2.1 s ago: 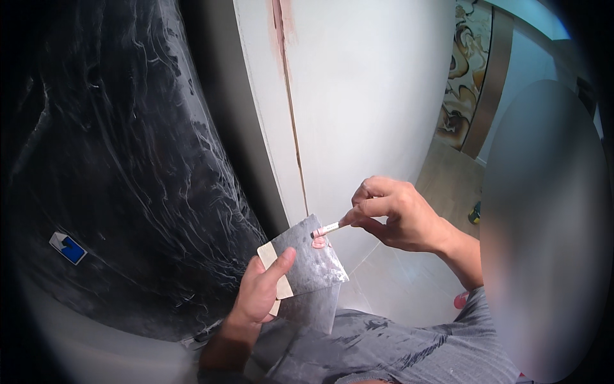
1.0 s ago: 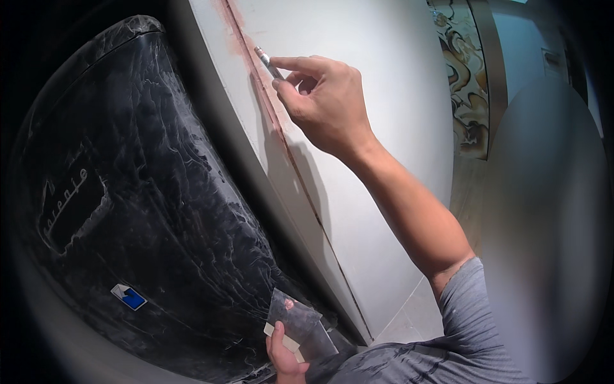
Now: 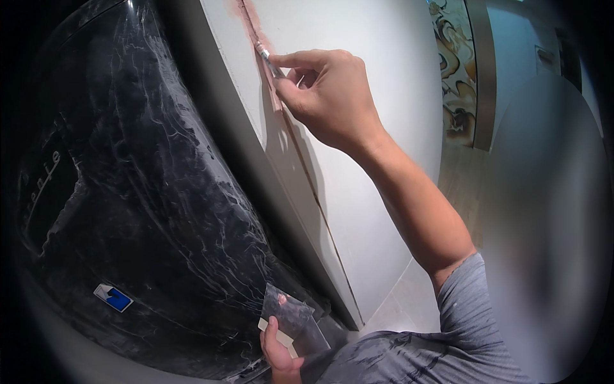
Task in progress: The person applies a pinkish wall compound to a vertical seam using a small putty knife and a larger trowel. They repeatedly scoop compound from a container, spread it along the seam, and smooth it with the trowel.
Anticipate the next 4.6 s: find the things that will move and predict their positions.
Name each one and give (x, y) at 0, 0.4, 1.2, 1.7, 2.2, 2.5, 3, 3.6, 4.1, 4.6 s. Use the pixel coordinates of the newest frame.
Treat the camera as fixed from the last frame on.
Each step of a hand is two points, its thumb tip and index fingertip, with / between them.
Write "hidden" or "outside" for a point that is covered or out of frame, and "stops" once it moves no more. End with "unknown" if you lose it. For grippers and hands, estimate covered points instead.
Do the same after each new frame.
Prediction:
small white stick applicator: (270, 60) (281, 95) (322, 189) (339, 247) (328, 248) (326, 247) (486, 267) (558, 302) hidden hidden
wide metal scraper with wooden grip: (284, 317) (285, 317) (289, 304) (310, 286) (311, 290) (310, 290) (340, 304) (446, 275) (467, 258) (344, 340)
wide metal scraper with wooden grip: (307, 339) (308, 339) (315, 338) (325, 330) (328, 331) (324, 334) (350, 331) (451, 298) (489, 257) (419, 162)
left hand: (269, 318)/(279, 305) (270, 317)/(281, 302) (274, 307)/(285, 288) (292, 288)/(303, 272) (292, 291)/(306, 278) (291, 289)/(305, 278) (332, 304)/(335, 302) (452, 276)/(437, 280) (467, 266)/(460, 256) (340, 354)/(332, 329)
right hand: (284, 78)/(279, 61) (297, 115)/(287, 95) (347, 203)/(329, 186) (358, 243)/(342, 239) (350, 244)/(336, 241) (346, 239)/(339, 238) (489, 277)/(488, 267) (558, 312)/(560, 306) (498, 251)/(481, 247) (438, 171)/(412, 131)

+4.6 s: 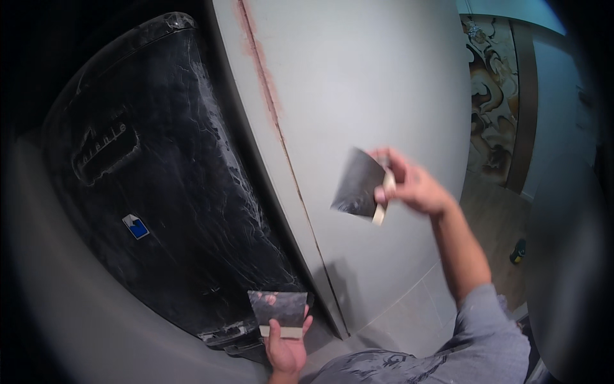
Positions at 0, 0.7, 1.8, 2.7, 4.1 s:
wide metal scraper with wooden grip: (279, 313) (260, 313) (294, 257) (308, 276) (295, 286)
wide metal scraper with wooden grip: (363, 186) (262, 41) (336, 236) (361, 255) (316, 156)
left hand: (270, 320)/(275, 302) (257, 318)/(258, 306) (290, 265)/(283, 249) (305, 291)/(310, 278) (294, 303)/(293, 291)
right hand: (376, 196)/(367, 160) (265, 32)/(251, 20) (350, 246)/(332, 226) (366, 252)/(345, 236) (337, 170)/(313, 147)

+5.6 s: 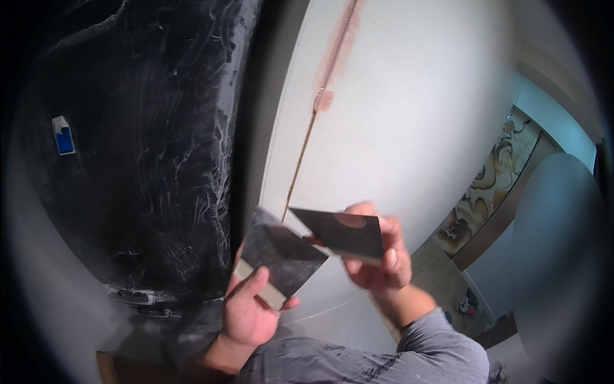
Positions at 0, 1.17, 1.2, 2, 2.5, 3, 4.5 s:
wide metal scraper with wooden grip: (278, 257) (248, 282) (248, 282) (245, 283) (225, 271) (257, 258) (227, 262)
wide metal scraper with wooden grip: (343, 234) (382, 107) (375, 96) (379, 98) (335, 136) (290, 242) (338, 100)
left hand: (260, 272)/(255, 240) (243, 297)/(252, 292) (242, 297)/(251, 292) (233, 297)/(247, 290) (224, 283)/(221, 260) (242, 263)/(248, 228) (223, 276)/(209, 235)
right hand: (395, 265)/(377, 225) (375, 155)/(366, 126) (369, 132)/(360, 108) (376, 133)/(361, 101) (317, 164)/(320, 133) (318, 283)/(289, 261) (343, 133)/(324, 130)

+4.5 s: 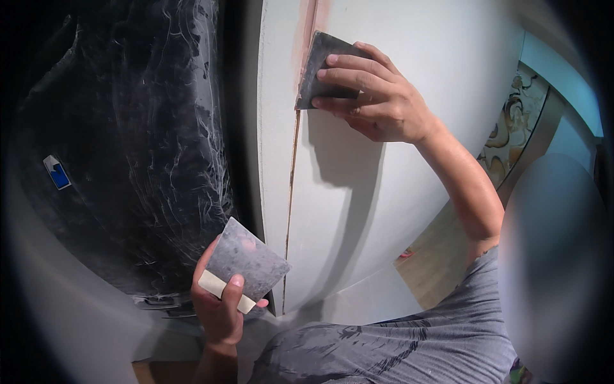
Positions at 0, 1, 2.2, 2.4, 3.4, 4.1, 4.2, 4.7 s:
small white stick applicator: hidden hidden outside outside (379, 265) (336, 78) (331, 74) (322, 63)
wide metal scraper with wooden grip: (242, 264) (257, 277) (440, 372) (434, 369) (280, 346) (225, 317) stops
wide metal scraper with wooden grip: (334, 74) (348, 250) (454, 355) (448, 357) (300, 329) (243, 300) stops
left hand: (239, 279)/(220, 238) (239, 271)/(246, 255) (444, 367)/(440, 367) (439, 364)/(434, 363) (276, 343)/(281, 339) (218, 315)/(226, 313) (218, 312)/(227, 311) (215, 309)/(225, 307)
right hand: (345, 109)/(323, 110) (346, 273)/(320, 231) (445, 375)/(441, 363) outside/(471, 379) (365, 270)/(359, 250) (332, 106)/(347, 81) (326, 102)/(346, 77) (325, 91)/(338, 65)

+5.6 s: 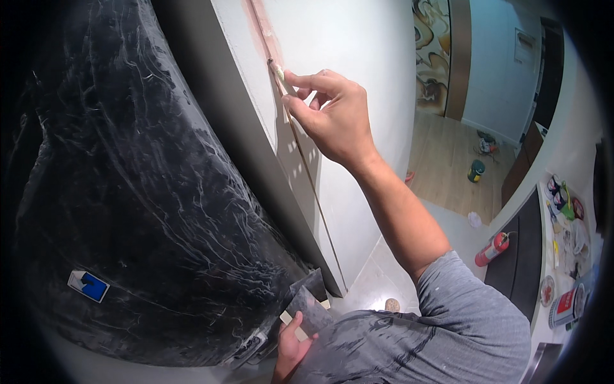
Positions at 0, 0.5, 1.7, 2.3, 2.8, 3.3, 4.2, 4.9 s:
small white stick applicator: (281, 77) (288, 103) (287, 253) (303, 257) (316, 227) (288, 61) (280, 75) (311, 146)
wide metal scraper with wooden grip: (305, 314) (303, 315) (272, 276) (296, 285) (298, 288) (297, 315) stops
wide metal scraper with wooden grip: (310, 289) (310, 290) (300, 307) (317, 323) (318, 328) (313, 338) stops
left hand: (298, 313)/(305, 306) (297, 314)/(305, 307) (260, 274)/(271, 268) (280, 279)/(295, 270) (283, 284)/(297, 274) (286, 307)/(291, 298) (291, 313)/(301, 306) (283, 310)/(295, 303)
right hand: (294, 100)/(287, 79) (296, 123)/(292, 103) (330, 238)/(313, 238) (344, 244)/(324, 242) (346, 220)/(335, 217) (293, 81)/(290, 63) (289, 94)/(283, 82) (323, 159)/(313, 146)

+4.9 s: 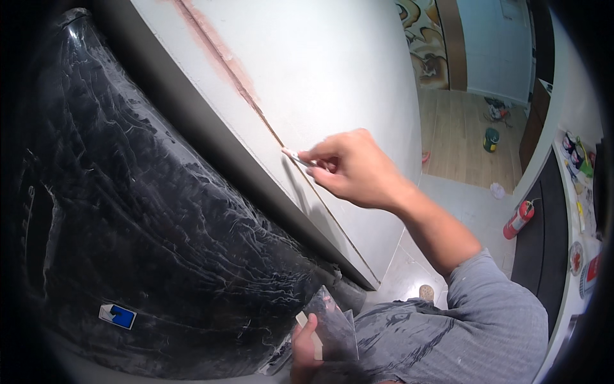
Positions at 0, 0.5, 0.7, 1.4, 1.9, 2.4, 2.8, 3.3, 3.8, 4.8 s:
small white stick applicator: (298, 159) (334, 257) (335, 254) (431, 215) (537, 177) (572, 222) hidden hidden hidden hidden
wide metal scraper with wooden grip: (324, 321) (313, 290) (318, 290) (415, 259) (488, 224) (493, 205) (481, 213) (441, 248) (350, 311) (329, 246)
wide metal scraper with wooden grip: (339, 343) (336, 322) (341, 321) (432, 288) (498, 250) (502, 218) (487, 191) (426, 214) (321, 87) (363, 167)
left hand: (308, 315)/(320, 307) (299, 289)/(310, 277) (306, 289)/(315, 276) (407, 251)/(411, 245) (485, 207)/(480, 210) (499, 204)/(487, 208) (481, 218)/(475, 217) (435, 267)/(440, 263) (347, 327)/(339, 306) (327, 258)/(320, 238)
right hand: (317, 166)/(306, 155) (353, 245)/(339, 254) (348, 247)/(333, 249) (451, 213)/(444, 213) (541, 185)/(541, 181) (572, 227)/(573, 223) (525, 203)/(507, 201) (442, 195)/(434, 203) (340, 85)/(324, 50) (380, 183)/(377, 154)

